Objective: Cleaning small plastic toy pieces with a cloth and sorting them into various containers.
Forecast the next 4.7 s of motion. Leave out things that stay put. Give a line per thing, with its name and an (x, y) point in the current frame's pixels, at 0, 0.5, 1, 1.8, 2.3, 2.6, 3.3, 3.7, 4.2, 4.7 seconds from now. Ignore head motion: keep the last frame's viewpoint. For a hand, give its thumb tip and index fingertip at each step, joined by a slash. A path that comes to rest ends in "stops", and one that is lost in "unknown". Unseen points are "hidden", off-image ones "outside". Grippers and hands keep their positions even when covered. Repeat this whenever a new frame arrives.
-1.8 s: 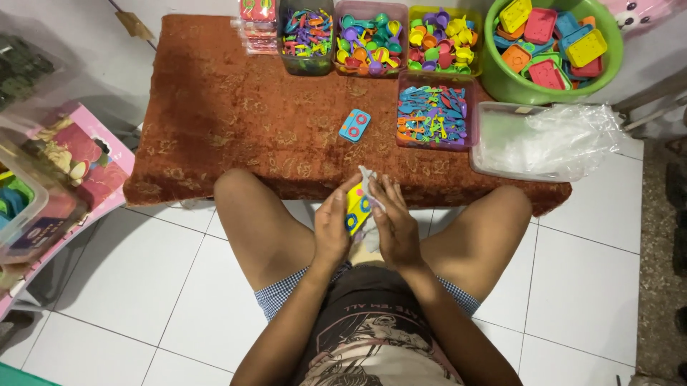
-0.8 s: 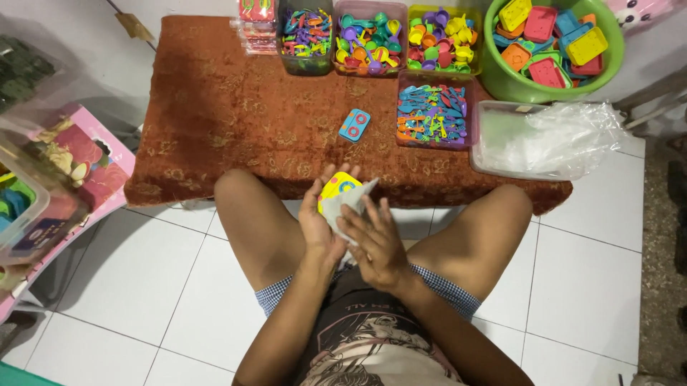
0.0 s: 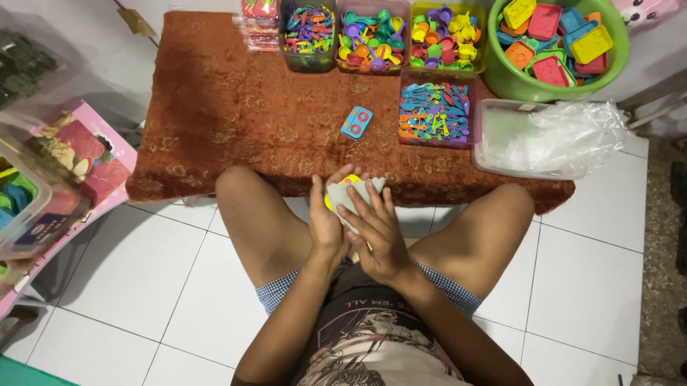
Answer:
yellow toy stove: (341, 193) (344, 204) (345, 201) (360, 203) (369, 204) (369, 201) (367, 197) (366, 201) (361, 191) (359, 194)
purple and white cloth: (352, 197) (359, 197) (367, 201) (360, 201) (376, 200) (392, 193) (384, 198) (377, 195) (367, 198) (373, 196)
left hand: (312, 178)/(349, 165) (314, 178)/(353, 166) (311, 179)/(345, 163) (336, 175)/(360, 168) (359, 196)/(376, 204) (348, 182)/(374, 185) (348, 179)/(374, 184) (353, 180)/(375, 177) (347, 183)/(369, 189) (340, 188)/(365, 196)
right hand: (348, 230)/(336, 207) (361, 218)/(349, 198) (371, 214)/(364, 191) (351, 225)/(342, 202) (379, 194)/(374, 179) (396, 185)/(391, 184) (387, 195)/(372, 192) (371, 202)/(364, 191) (362, 210)/(356, 204) (368, 206)/(362, 194)

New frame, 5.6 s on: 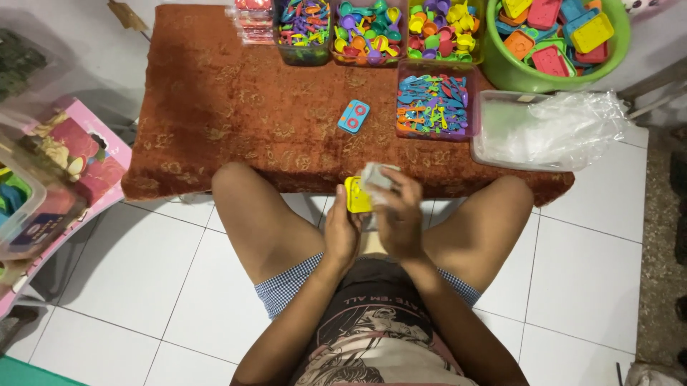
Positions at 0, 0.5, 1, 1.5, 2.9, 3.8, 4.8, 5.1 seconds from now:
yellow toy stove: (359, 195) (359, 201) (356, 197) (359, 197) (349, 197) (344, 193) (347, 199) (349, 203)
purple and white cloth: (377, 184) (376, 189) (371, 189) (376, 191) (371, 203) (353, 204) (375, 204) (363, 215)
left hand: (338, 191)/(363, 196) (347, 195)/(362, 171) (341, 201)/(351, 172) (346, 203)/(354, 172) (336, 199)/(344, 165) (334, 201)/(337, 167) (329, 192)/(339, 169) (338, 194)/(352, 173)
right hand: (377, 196)/(365, 185) (370, 199)/(361, 186) (371, 198)/(363, 185) (376, 202)/(366, 189) (383, 205)/(371, 194) (356, 214)/(346, 206) (373, 198)/(366, 198) (365, 205)/(358, 201)

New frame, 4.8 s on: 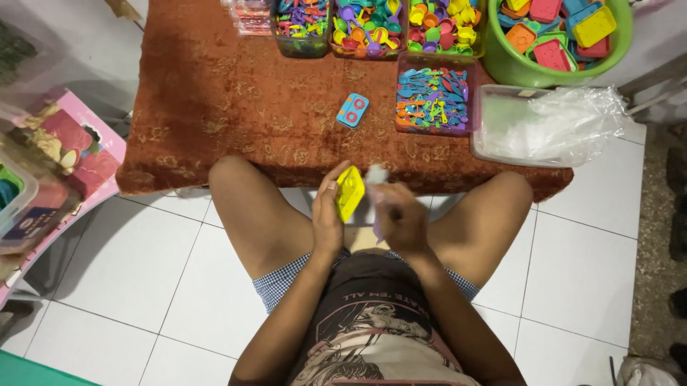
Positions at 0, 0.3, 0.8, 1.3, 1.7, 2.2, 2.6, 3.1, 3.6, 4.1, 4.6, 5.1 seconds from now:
yellow toy stove: (349, 193) (351, 198) (355, 196) (359, 198) (363, 200) (366, 197) (369, 200) (372, 198) (378, 201) (364, 196) (362, 193) (360, 192)
purple and white cloth: (377, 198) (365, 209) (369, 193) (388, 184) (381, 186) (381, 204) (383, 218) (384, 218) (386, 219) (388, 210) (390, 200) (381, 182)
left hand: (330, 186)/(340, 163) (340, 188)/(353, 167) (344, 189)/(357, 164) (349, 191)/(362, 168) (352, 190)/(371, 171) (357, 191)/(372, 169) (362, 195)/(376, 175) (363, 194)/(377, 176) (373, 197)/(384, 179) (347, 171)/(376, 188) (338, 174)/(365, 184) (335, 182)/(357, 188)
right hand: (375, 193)/(368, 192) (367, 200)/(360, 195) (370, 198)/(364, 189) (381, 192)/(383, 178) (372, 196)/(371, 193) (370, 201)/(375, 194) (375, 194)/(379, 191) (379, 195)/(382, 192) (388, 193)/(387, 185) (380, 197)/(382, 193) (376, 198)/(381, 195) (374, 195)/(373, 186)

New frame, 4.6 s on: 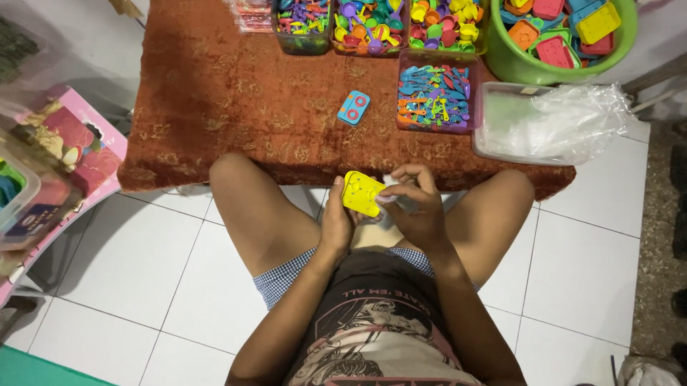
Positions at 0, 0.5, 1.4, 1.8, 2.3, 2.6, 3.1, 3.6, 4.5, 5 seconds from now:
purple and white cloth: (391, 199) (382, 182) (379, 188) (372, 182) (371, 177) (374, 183) (370, 185) (372, 185) (376, 195) (384, 204)
left hand: (339, 174)/(366, 183) (336, 181)/(358, 187) (336, 178)/(367, 186) (336, 183)/(361, 187) (334, 178)/(357, 169) (338, 179)/(359, 162) (342, 190)/(359, 171) (341, 188)/(353, 172) (348, 201)/(348, 164) (363, 215)/(366, 173)
right hand: (377, 197)/(382, 195) (375, 195)/(374, 185) (389, 185)/(385, 184) (373, 198)/(367, 194) (376, 197)/(371, 197) (397, 195)/(392, 197) (375, 202)/(368, 188) (394, 198)/(385, 194) (392, 189)/(385, 185) (382, 195)/(375, 189)

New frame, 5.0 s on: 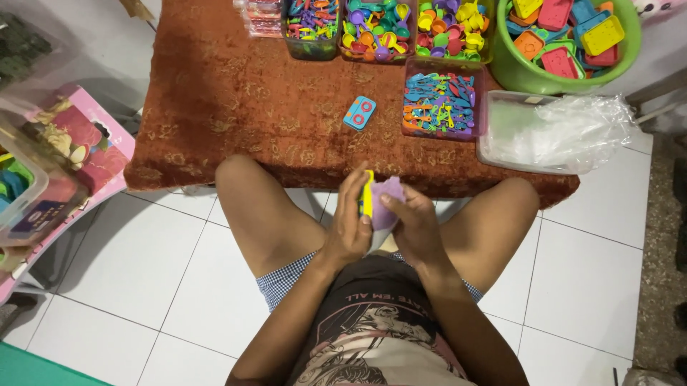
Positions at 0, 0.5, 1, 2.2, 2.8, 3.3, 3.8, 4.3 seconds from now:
yellow toy stove: (367, 194) (357, 194) (364, 198) (359, 179) (351, 186) stops
purple and white cloth: (386, 204) (388, 201) (369, 186) (365, 217) (360, 200) (376, 193) (371, 202) (383, 201)
left hand: (365, 214)/(369, 173) (346, 195)/(363, 168) (346, 178)/(373, 175) (350, 193)/(364, 158) (336, 195)/(347, 156) (341, 193)/(356, 158) (339, 195)/(355, 161) (333, 188)/(349, 162)
right hand: (385, 194)/(377, 189) (403, 178)/(402, 170) (390, 202)/(371, 186) (360, 212)/(364, 218) (355, 220)/(350, 219) (367, 210)/(362, 209) (375, 205)/(362, 194) (394, 192)/(387, 196)

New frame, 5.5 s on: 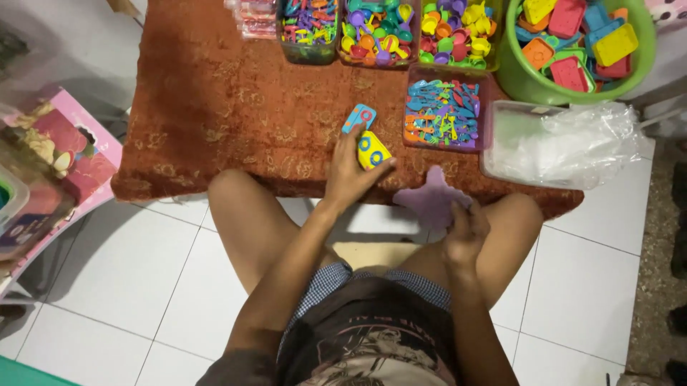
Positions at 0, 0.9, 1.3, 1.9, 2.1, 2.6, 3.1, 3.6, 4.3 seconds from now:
yellow toy stove: (372, 151) (492, 48) (553, 56) (531, 51) stops
purple and white cloth: (433, 200) (429, 198) (421, 206) (428, 178) (415, 162) (423, 123) (398, 69) (332, 47) (347, 66)
left hand: (393, 165)/(364, 126) (510, 55)/(495, 23) (574, 71)/(568, 15) (310, 188)/(296, 173) (262, 183)/(247, 160) (229, 193)/(248, 194) (384, 56)/(382, 75) (321, 35)/(323, 37) (335, 42)/(342, 49)
right hand: (454, 202)/(450, 205) (431, 176)/(428, 173) (424, 183)/(419, 167) (443, 169)/(443, 171) (441, 155)/(439, 145) (445, 100)/(453, 112) (431, 29)/(428, 20) (458, 58)/(458, 49) (459, 58)/(456, 56)

